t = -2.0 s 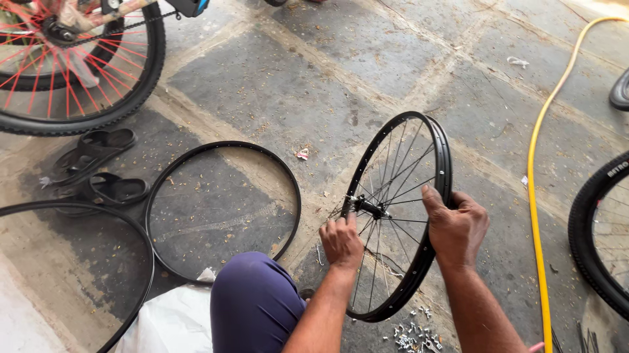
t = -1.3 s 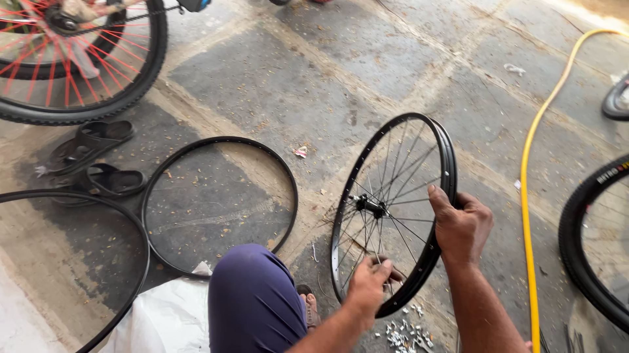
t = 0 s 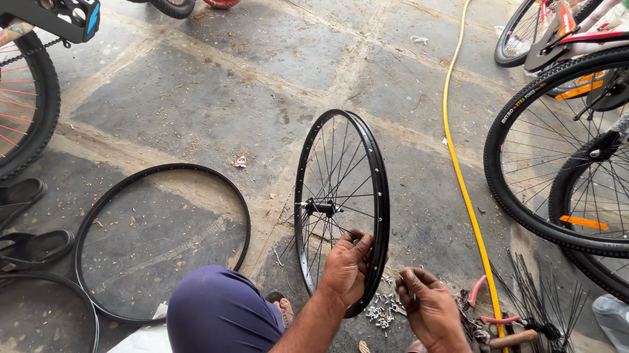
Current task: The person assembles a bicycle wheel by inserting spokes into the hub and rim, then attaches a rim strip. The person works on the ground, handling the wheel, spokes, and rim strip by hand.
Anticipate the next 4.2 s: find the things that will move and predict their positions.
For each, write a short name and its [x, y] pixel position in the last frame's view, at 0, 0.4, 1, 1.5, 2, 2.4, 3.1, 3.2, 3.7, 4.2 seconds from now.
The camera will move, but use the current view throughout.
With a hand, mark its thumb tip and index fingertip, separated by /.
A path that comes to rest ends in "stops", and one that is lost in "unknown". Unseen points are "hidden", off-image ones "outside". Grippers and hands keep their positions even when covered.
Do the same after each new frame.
handful of silver spoke nipples: [405, 275] [399, 256] hidden hidden hidden hidden hidden hidden hidden hidden
right hand: [411, 274]/[407, 273] [408, 257]/[403, 251] [384, 253]/[383, 246] [381, 250]/[394, 247] [401, 285]/[396, 278] [401, 284]/[394, 282] [400, 226]/[400, 234] [399, 221]/[399, 229] stops

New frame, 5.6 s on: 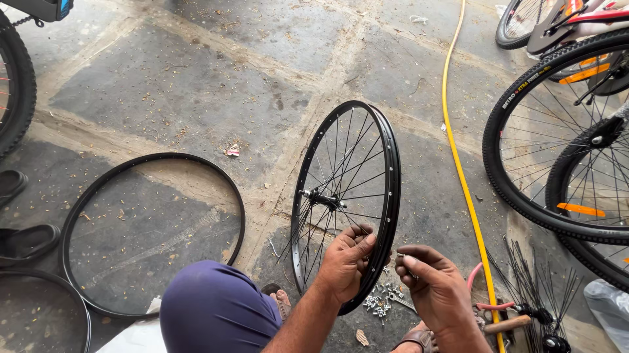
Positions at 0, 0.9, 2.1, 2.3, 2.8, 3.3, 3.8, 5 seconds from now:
left hand: [370, 235]/[371, 230] [368, 237]/[368, 228] [379, 239]/[376, 229] [380, 241]/[376, 228] [383, 235]/[379, 225] [382, 224]/[375, 228] [313, 218]/[302, 218] [370, 246]/[369, 242]
right hand: [409, 258]/[404, 249] [386, 246]/[394, 242] [384, 184]/[388, 197] [386, 184]/[389, 197] [385, 182]/[390, 195] [382, 180]/[387, 192] [374, 178]/[381, 192] [396, 163]/[393, 181]

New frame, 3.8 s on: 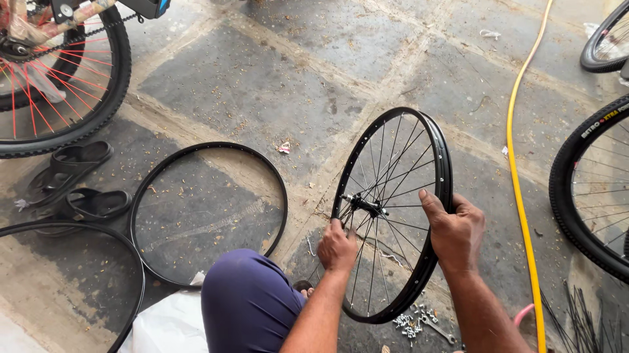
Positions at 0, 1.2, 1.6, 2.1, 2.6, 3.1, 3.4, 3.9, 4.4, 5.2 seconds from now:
black spoked bicycle wheel: [391, 215] [394, 210] [387, 220] [385, 220] [386, 220] [386, 219] [387, 221] [391, 222] [393, 223] [382, 228]
handful of silver spoke nipples: hidden hidden hidden hidden hidden [444, 276] [448, 271] [454, 264] [460, 257] hidden
left hand: [353, 223]/[342, 222] [410, 261]/[408, 257] [415, 242]/[413, 241] [410, 245]/[406, 243] [412, 247]/[408, 244] [412, 245]/[409, 244] [415, 246]/[412, 246] [424, 247]/[418, 246] [426, 243]/[417, 237] [406, 246]/[401, 242]
right hand: [425, 192]/[429, 208] [450, 180]/[443, 199] [449, 276]/[442, 268] [449, 302]/[444, 289] [454, 295]/[452, 291] [451, 281]/[446, 273] [433, 270]/[432, 265] [435, 267]/[441, 261] [473, 227]/[454, 239] [433, 257]/[429, 245]

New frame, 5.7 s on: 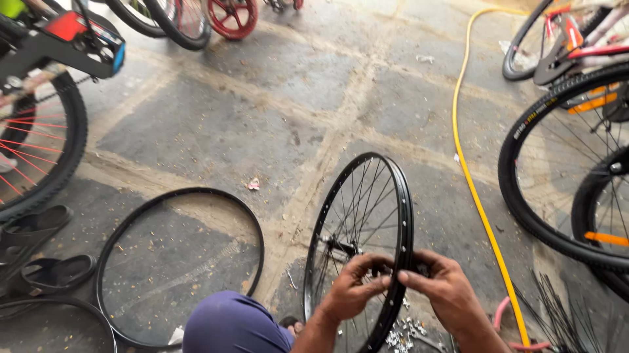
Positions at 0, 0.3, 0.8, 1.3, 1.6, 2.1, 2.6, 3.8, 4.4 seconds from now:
handful of silver spoke nipples: hidden [422, 270] [421, 265] [424, 263] [424, 265] [423, 263] [425, 253] hidden hidden
left hand: [387, 277]/[392, 269] [387, 273]/[393, 267] [388, 265]/[393, 269] [388, 269]/[394, 268] [390, 268]/[396, 272] [393, 270]/[401, 274] [368, 251]/[360, 250] [387, 269]/[389, 269] [385, 270]/[385, 266]
right hand: [402, 275]/[397, 259] [400, 276]/[395, 258] [402, 271]/[397, 256] [402, 275]/[399, 258] [401, 278]/[396, 260] [401, 275]/[395, 255] [400, 266]/[398, 247] [439, 310]/[432, 304] [405, 288]/[404, 280]

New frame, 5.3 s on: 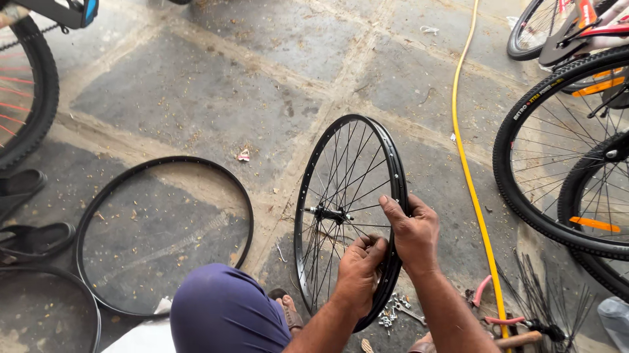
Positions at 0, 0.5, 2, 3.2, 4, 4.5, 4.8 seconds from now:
black spoked bicycle wheel: [351, 223] [348, 222] [354, 222] [355, 213] [352, 211] stops
left hand: [381, 242]/[379, 236] [383, 240]/[381, 238] [400, 244]/[397, 254] [338, 226]/[317, 226] [330, 232]/[331, 235] [364, 247]/[351, 237] [379, 257]/[379, 255]
right hand: [384, 198]/[387, 209] [381, 198]/[384, 205] [392, 201]/[395, 209] [389, 187]/[392, 190] [383, 182]/[388, 182] [383, 177]/[387, 180] [410, 176]/[400, 191]

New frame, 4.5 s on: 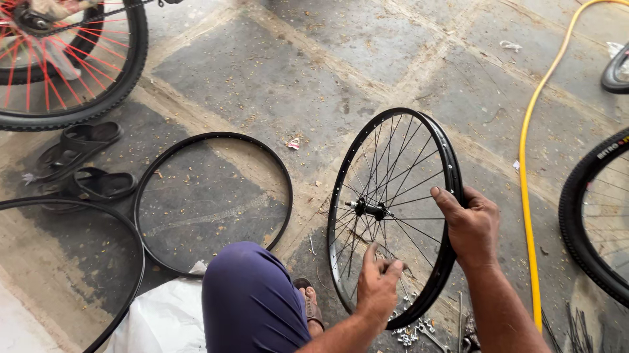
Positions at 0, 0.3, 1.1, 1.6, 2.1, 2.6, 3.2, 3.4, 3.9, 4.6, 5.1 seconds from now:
black spoked bicycle wheel: [394, 219] [393, 217] [386, 228] [385, 228] [384, 228] [379, 229] [383, 232] [383, 232] [379, 228] [384, 244] [386, 243]
left hand: [399, 259]/[387, 246] [414, 272]/[414, 270] [410, 261]/[406, 261] [407, 263]/[403, 262] [408, 263]/[404, 263] [403, 263]/[400, 262] [408, 264]/[406, 262] [409, 264]/[407, 262] [399, 261]/[397, 258] [406, 269]/[410, 275] [409, 277]/[414, 267]
right hand: [437, 190]/[440, 194] [465, 195]/[450, 209] [448, 320]/[440, 313] [447, 317]/[443, 310] [450, 313]/[443, 307] [434, 297]/[432, 289] [421, 295]/[424, 287] [422, 290]/[422, 283] [414, 285]/[414, 277] [421, 285]/[425, 265] [422, 280]/[423, 263]

